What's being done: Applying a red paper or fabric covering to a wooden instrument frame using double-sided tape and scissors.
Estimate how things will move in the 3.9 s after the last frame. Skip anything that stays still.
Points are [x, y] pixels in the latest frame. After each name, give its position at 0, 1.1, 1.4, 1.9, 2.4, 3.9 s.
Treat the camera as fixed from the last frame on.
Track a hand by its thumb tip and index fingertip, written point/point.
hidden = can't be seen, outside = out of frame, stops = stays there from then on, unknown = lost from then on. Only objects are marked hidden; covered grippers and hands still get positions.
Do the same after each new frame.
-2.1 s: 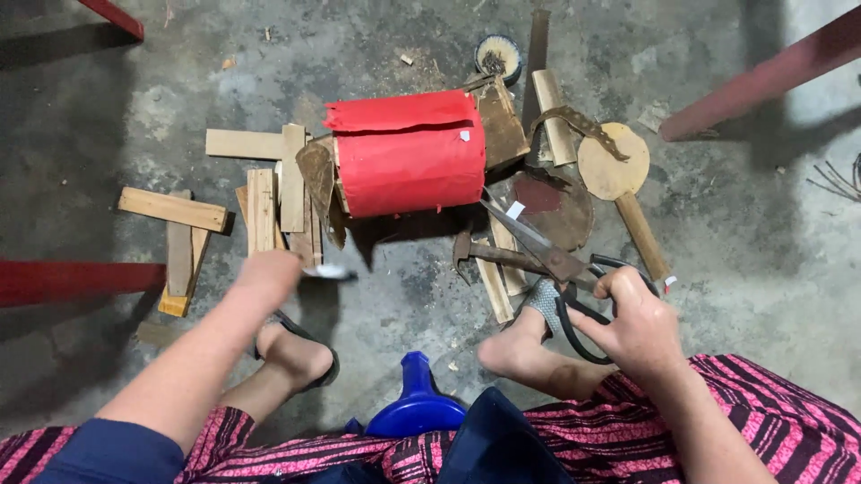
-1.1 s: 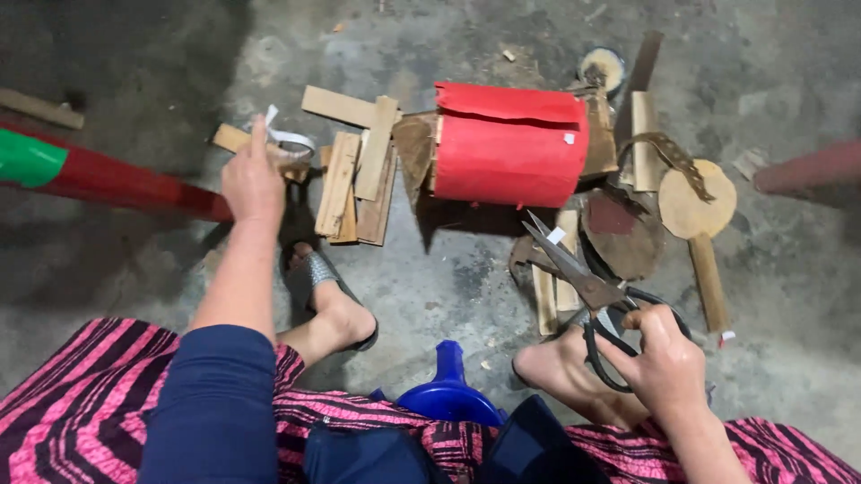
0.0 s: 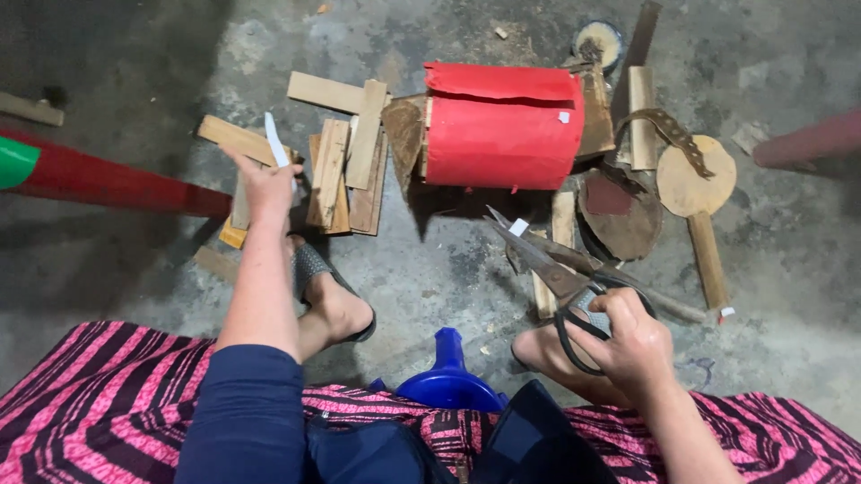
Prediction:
roll of double-sided tape: [285, 172] [298, 212] [298, 212] [298, 212] [298, 212] hidden
large black-handled scissors: [565, 284] [561, 276] [558, 276] [560, 276] [544, 282] [579, 238]
small white piece of tape: [518, 227] [518, 225] [516, 227] [513, 227] [525, 225] [690, 22]
left hand: [294, 173]/[223, 153] [514, 222]/[519, 211] [512, 227]/[515, 217] [510, 229]/[512, 220] [519, 220]/[517, 213] [669, 16]/[668, 24]
right hand: [564, 324]/[596, 310] [566, 312]/[599, 293] [565, 313]/[598, 295] [555, 321]/[591, 295] [559, 320]/[584, 297] [675, 66]/[677, 61]

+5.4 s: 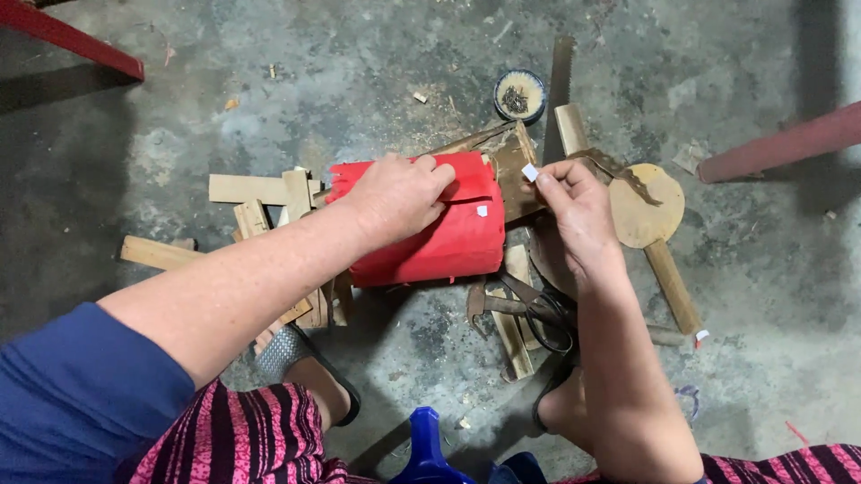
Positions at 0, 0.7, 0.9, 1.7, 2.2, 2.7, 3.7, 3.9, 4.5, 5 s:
small white piece of tape: [530, 172] [480, 183] [474, 187] hidden hidden hidden [470, 187] stops
left hand: [439, 208]/[435, 185] [444, 176]/[436, 179] [446, 179]/[438, 182] [448, 197]/[446, 197] [445, 191]/[445, 199] [445, 191]/[447, 189] [445, 169]/[446, 166] [445, 175]/[445, 170] [447, 194]/[446, 190] [446, 184]/[447, 188]
right hand: [540, 174]/[536, 172] [487, 182]/[492, 186] [481, 183]/[489, 187] [487, 186]/[500, 185] [498, 187]/[497, 186] [488, 189]/[499, 187] [471, 210]/[490, 183] [479, 202]/[489, 191] [482, 192]/[491, 185] [480, 191]/[498, 175]

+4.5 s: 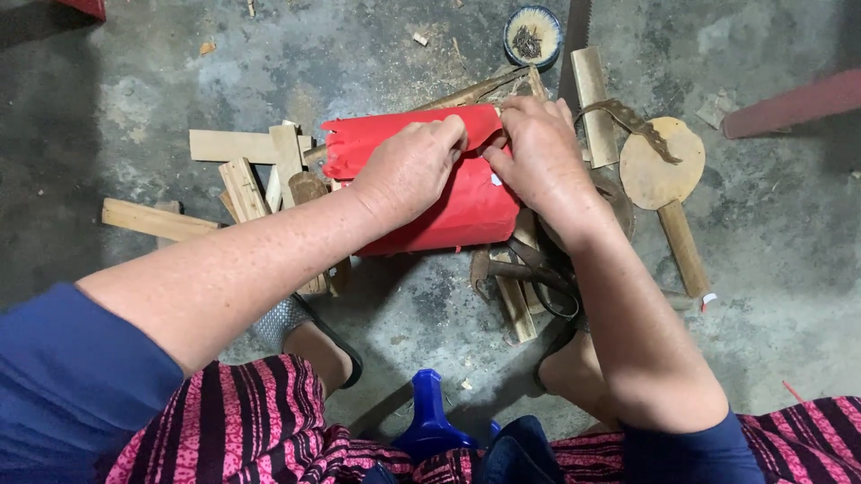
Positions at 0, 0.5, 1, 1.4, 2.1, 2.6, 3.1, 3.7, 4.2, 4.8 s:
left hand: [454, 156]/[452, 151] [453, 144]/[453, 149] [447, 136]/[447, 138] [450, 137]/[450, 140] [448, 137]/[449, 143] [443, 131]/[445, 141] [449, 137]/[449, 132] [442, 129]/[444, 137] [442, 128]/[444, 138] [445, 142]/[470, 143]
right hand: [491, 153]/[501, 144] [490, 152]/[511, 133] [487, 138]/[504, 155] [486, 141]/[502, 148] [485, 143]/[507, 128] [518, 155]/[504, 144] [499, 159]/[487, 148] [509, 151]/[475, 138] [516, 158]/[491, 155] [507, 156]/[509, 123]

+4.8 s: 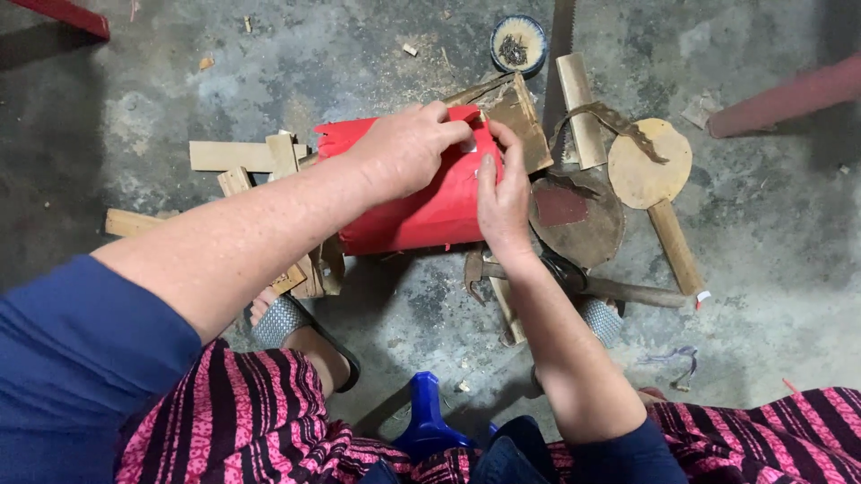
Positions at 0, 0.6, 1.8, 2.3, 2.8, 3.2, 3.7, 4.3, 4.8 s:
left hand: [433, 145]/[457, 145] [433, 156]/[460, 149] [430, 151]/[460, 147] [429, 152]/[457, 144] [448, 146]/[456, 142] [472, 142]/[458, 143] [477, 141]/[464, 137] [468, 140]/[460, 141] [481, 141]/[466, 134]

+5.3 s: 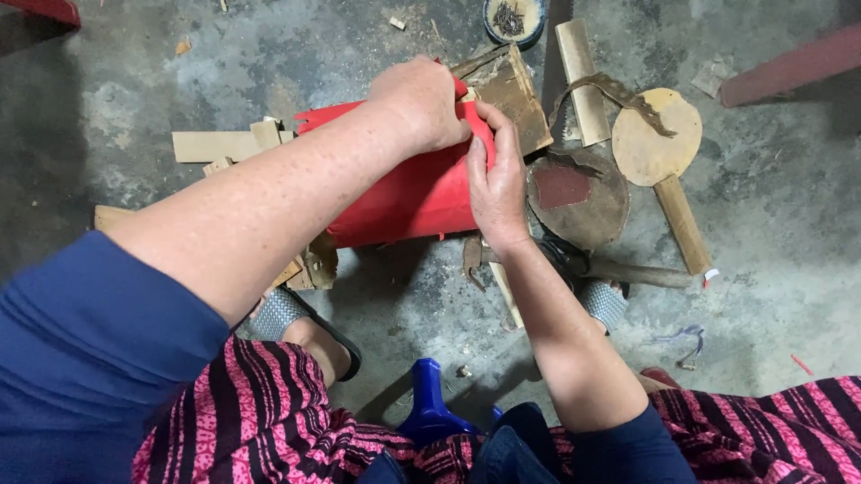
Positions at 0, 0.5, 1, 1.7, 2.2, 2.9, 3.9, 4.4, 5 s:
left hand: [466, 120]/[459, 107] [444, 123]/[453, 129] [459, 127]/[453, 129] [454, 130]/[446, 133] [462, 130]/[451, 132] [459, 131]/[451, 134] [436, 140]/[452, 98] [422, 134]/[425, 93] [432, 128]/[432, 95]
right hand: [481, 138]/[478, 107] [480, 139]/[479, 107] [482, 141]/[478, 105] [480, 137]/[479, 106] [483, 140]/[478, 105] [482, 140]/[478, 107] [479, 137]/[476, 107] [496, 112]/[493, 89] [462, 126]/[460, 105]

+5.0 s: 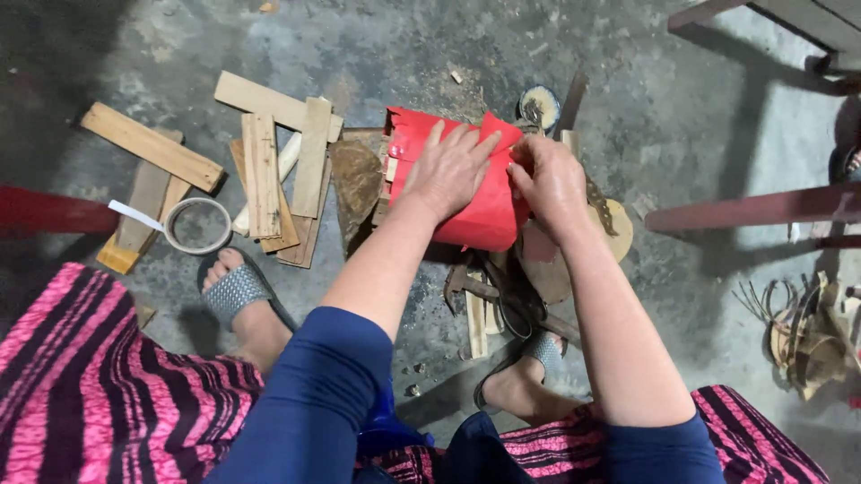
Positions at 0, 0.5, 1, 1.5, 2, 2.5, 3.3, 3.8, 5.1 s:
right hand: [509, 169]/[514, 153] [548, 162]/[534, 142] [533, 161]/[517, 165] [549, 149]/[533, 141] [541, 114]/[531, 90] [556, 123]/[542, 92] [534, 173]/[517, 167] [533, 179]/[518, 177] [522, 174]/[522, 175]

